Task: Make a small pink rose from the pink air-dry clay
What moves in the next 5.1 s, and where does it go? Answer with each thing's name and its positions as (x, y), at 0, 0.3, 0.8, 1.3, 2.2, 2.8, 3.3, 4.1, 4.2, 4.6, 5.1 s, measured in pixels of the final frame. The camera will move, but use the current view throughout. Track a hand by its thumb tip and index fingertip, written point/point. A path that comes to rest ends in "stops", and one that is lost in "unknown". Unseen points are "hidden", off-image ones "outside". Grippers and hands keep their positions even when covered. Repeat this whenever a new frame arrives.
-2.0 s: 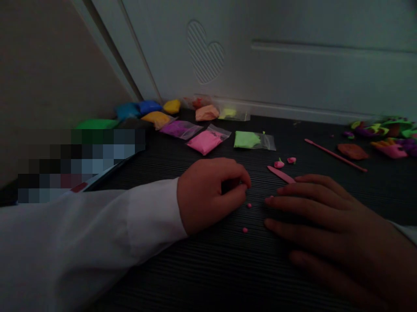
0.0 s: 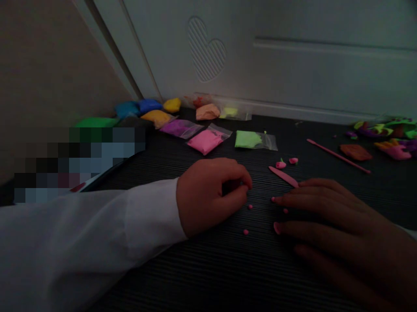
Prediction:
left hand: (244, 191)/(251, 192) (256, 210)/(265, 207) (270, 257)/(271, 236) (268, 254)/(269, 237) (267, 255)/(273, 232) (269, 259)/(270, 236) (267, 260)/(276, 237) (267, 265)/(282, 234) (267, 265)/(285, 232) (268, 263)/(281, 230) (269, 265)/(280, 235)
right hand: (300, 244)/(273, 228) (302, 246)/(275, 231) (302, 244)/(274, 227) (303, 250)/(275, 230) (304, 246)/(279, 229) (301, 247)/(275, 233) (301, 245)/(279, 237) (311, 238)/(291, 228) (312, 238)/(291, 227) (311, 240)/(288, 231) (308, 239)/(287, 230)

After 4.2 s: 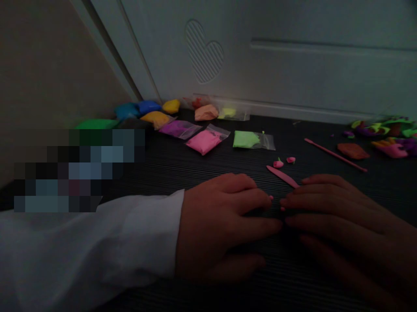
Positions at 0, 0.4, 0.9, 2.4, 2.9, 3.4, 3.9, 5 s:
left hand: (264, 262)/(282, 230) (265, 260)/(278, 228) (266, 262)/(277, 233) (260, 253)/(277, 233) stops
right hand: (308, 236)/(287, 225) (308, 238)/(284, 229) (304, 237)/(284, 228) (305, 240)/(278, 229) (303, 239)/(280, 230) (302, 239)/(276, 229) (302, 237)/(279, 230) (300, 238)/(275, 228)

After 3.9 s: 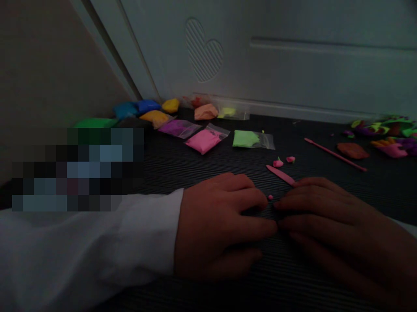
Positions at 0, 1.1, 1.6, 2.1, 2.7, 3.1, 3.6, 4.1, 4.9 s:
right hand: (301, 236)/(278, 230) (300, 238)/(274, 227) (301, 237)/(277, 227) (301, 239)/(280, 230) (303, 239)/(285, 237) (301, 237)/(279, 231) (300, 235)/(278, 230) (302, 238)/(274, 227) (303, 241)/(277, 231)

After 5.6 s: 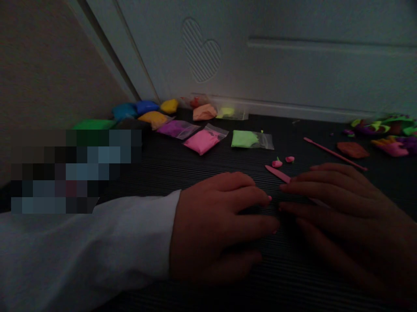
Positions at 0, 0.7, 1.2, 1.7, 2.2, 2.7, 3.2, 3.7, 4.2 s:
left hand: (257, 256)/(278, 229) (260, 245)/(268, 227) (259, 243)/(266, 226) (259, 243)/(266, 226) (255, 222)/(268, 213) (245, 199)/(257, 202) (245, 199)/(251, 204) stops
right hand: (303, 222)/(281, 208) (299, 229)/(273, 212) (310, 232)/(282, 217) (304, 229)/(278, 215) (302, 234)/(275, 215) (298, 227)/(273, 212) (299, 226)/(273, 202) (288, 234)/(268, 199) (289, 230)/(269, 197)

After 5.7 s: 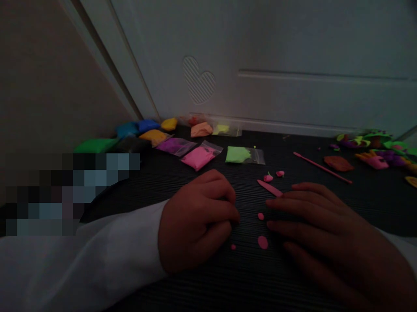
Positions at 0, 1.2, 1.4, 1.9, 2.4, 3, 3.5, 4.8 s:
small pink clay piece: (261, 217) (261, 213) (253, 223) stops
left hand: (228, 216)/(245, 228) (226, 215)/(242, 224) (228, 215)/(242, 223) (235, 224)/(259, 224) (236, 227)/(254, 227) (239, 235)/(255, 234) (242, 237)/(253, 238) (240, 244)/(250, 239)
right hand: (287, 241)/(268, 231) (282, 243)/(261, 214) (279, 254)/(253, 222) (278, 262)/(250, 221) (281, 255)/(255, 226) (280, 253)/(253, 224) (278, 256)/(253, 223) (280, 257)/(254, 224)

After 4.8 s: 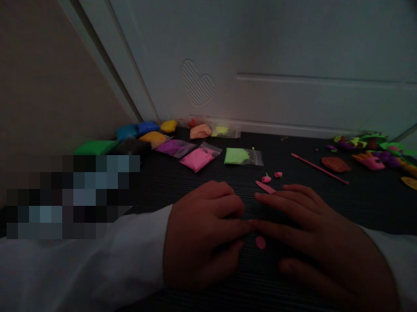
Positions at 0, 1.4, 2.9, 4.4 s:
left hand: (238, 244)/(248, 239) (243, 247)/(258, 230) (246, 254)/(257, 226) (245, 243)/(253, 229)
right hand: (277, 257)/(252, 225) (281, 245)/(262, 207) (281, 241)/(261, 210) (284, 247)/(265, 236)

